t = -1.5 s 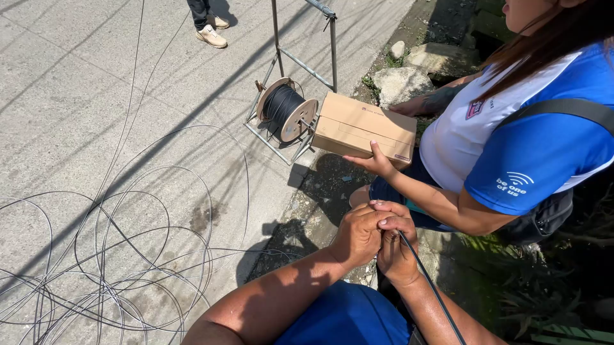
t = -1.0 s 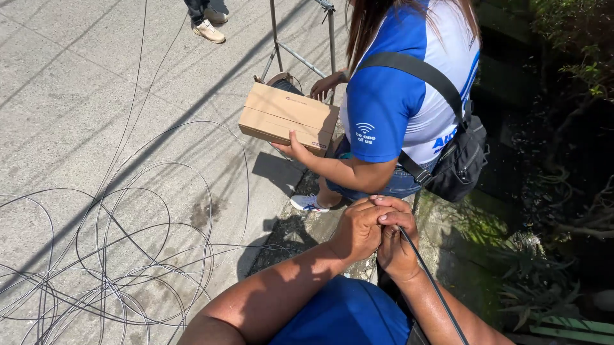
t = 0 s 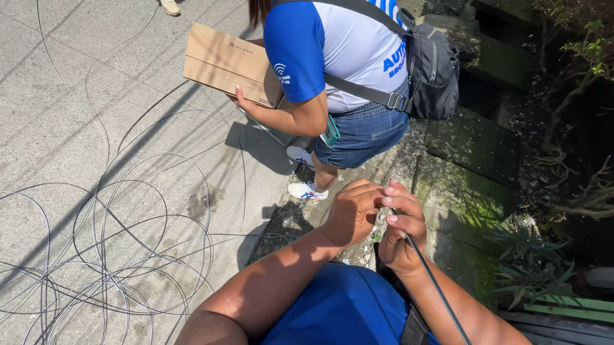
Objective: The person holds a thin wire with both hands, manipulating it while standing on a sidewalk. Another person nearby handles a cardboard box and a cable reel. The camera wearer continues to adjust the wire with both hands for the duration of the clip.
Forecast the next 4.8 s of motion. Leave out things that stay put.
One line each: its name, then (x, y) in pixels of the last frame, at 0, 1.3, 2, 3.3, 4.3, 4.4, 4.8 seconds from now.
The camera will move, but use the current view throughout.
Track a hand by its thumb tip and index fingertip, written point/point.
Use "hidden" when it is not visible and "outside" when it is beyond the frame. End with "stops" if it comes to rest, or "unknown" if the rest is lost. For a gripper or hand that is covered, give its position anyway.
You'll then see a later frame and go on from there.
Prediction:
thin black wire: (410, 239) (418, 263) (422, 258) stops
left hand: (377, 208)/(389, 201) (378, 215)/(393, 212) (379, 216)/(394, 211) (383, 220)/(397, 217) stops
right hand: (392, 232)/(389, 219) (421, 279)/(398, 247) (420, 270)/(403, 241) (422, 266)/(405, 244) (421, 270)/(407, 245) stops

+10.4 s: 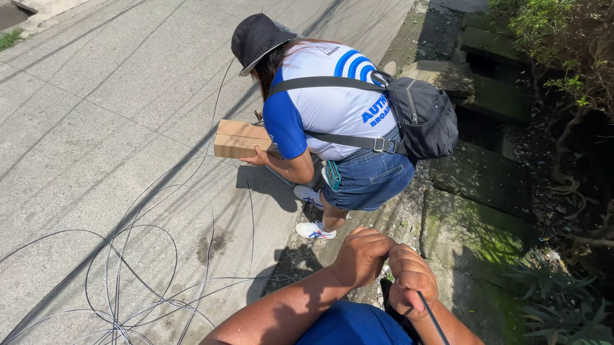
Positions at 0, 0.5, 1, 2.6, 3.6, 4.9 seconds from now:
thin black wire: (420, 296) (429, 252) (468, 250) hidden (498, 227) (457, 235)
left hand: (383, 252)/(395, 250) (401, 221)/(413, 224) (388, 265)/(395, 247) (353, 290)/(353, 275) (246, 308)/(241, 307) (411, 261)/(419, 242)
right hand: (413, 306)/(398, 278) (437, 336)/(470, 341) (542, 314)/(549, 341) unknown

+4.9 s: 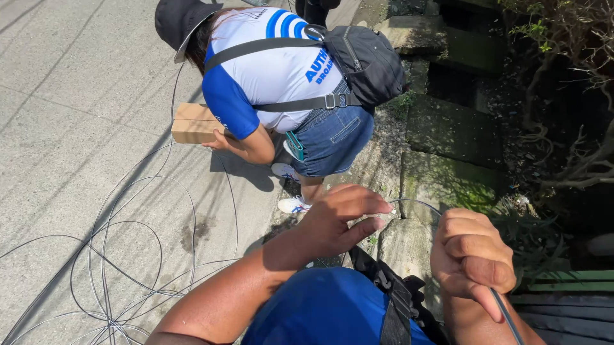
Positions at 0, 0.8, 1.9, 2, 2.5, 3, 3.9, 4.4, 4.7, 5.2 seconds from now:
thin black wire: (422, 202) (451, 292) (407, 231) (403, 236) (390, 237) (347, 231) (346, 226) (348, 235) stops
left hand: (380, 232)/(388, 212) (462, 296)/(466, 281) (349, 194)/(357, 180) (341, 191)/(347, 175) (295, 213)/(308, 196) (275, 186)/(285, 168) (270, 195)/(298, 194) (281, 199)/(307, 200) stops
right hand: (503, 317)/(469, 263) (423, 213)/(416, 220) (414, 242)/(391, 237) (403, 246)/(386, 238) (381, 237)/(370, 227) (379, 250)/(356, 243) (389, 207)/(390, 184) (394, 217)/(381, 197) stops

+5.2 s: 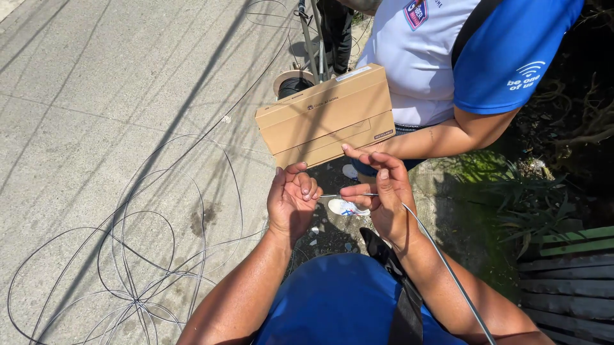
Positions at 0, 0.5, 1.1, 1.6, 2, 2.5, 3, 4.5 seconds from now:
right hand: (387, 171)/(374, 156) (384, 171)/(371, 157) (382, 171)/(371, 157) (382, 172)/(370, 158) (372, 183)/(370, 158) (372, 187)/(369, 159) (372, 188)/(369, 161) (372, 189)/(365, 165)

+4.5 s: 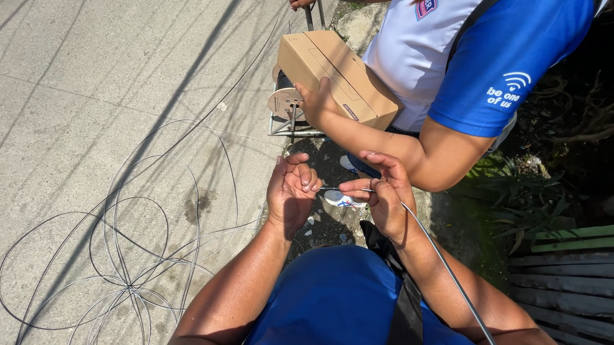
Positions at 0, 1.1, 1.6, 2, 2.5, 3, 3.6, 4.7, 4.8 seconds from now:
left hand: (278, 156)/(304, 158) (280, 156)/(306, 159) (282, 158)/(307, 160) (286, 159)/(309, 163) (287, 163)/(310, 166) (287, 163)/(309, 165) (287, 163)/(309, 165) stops

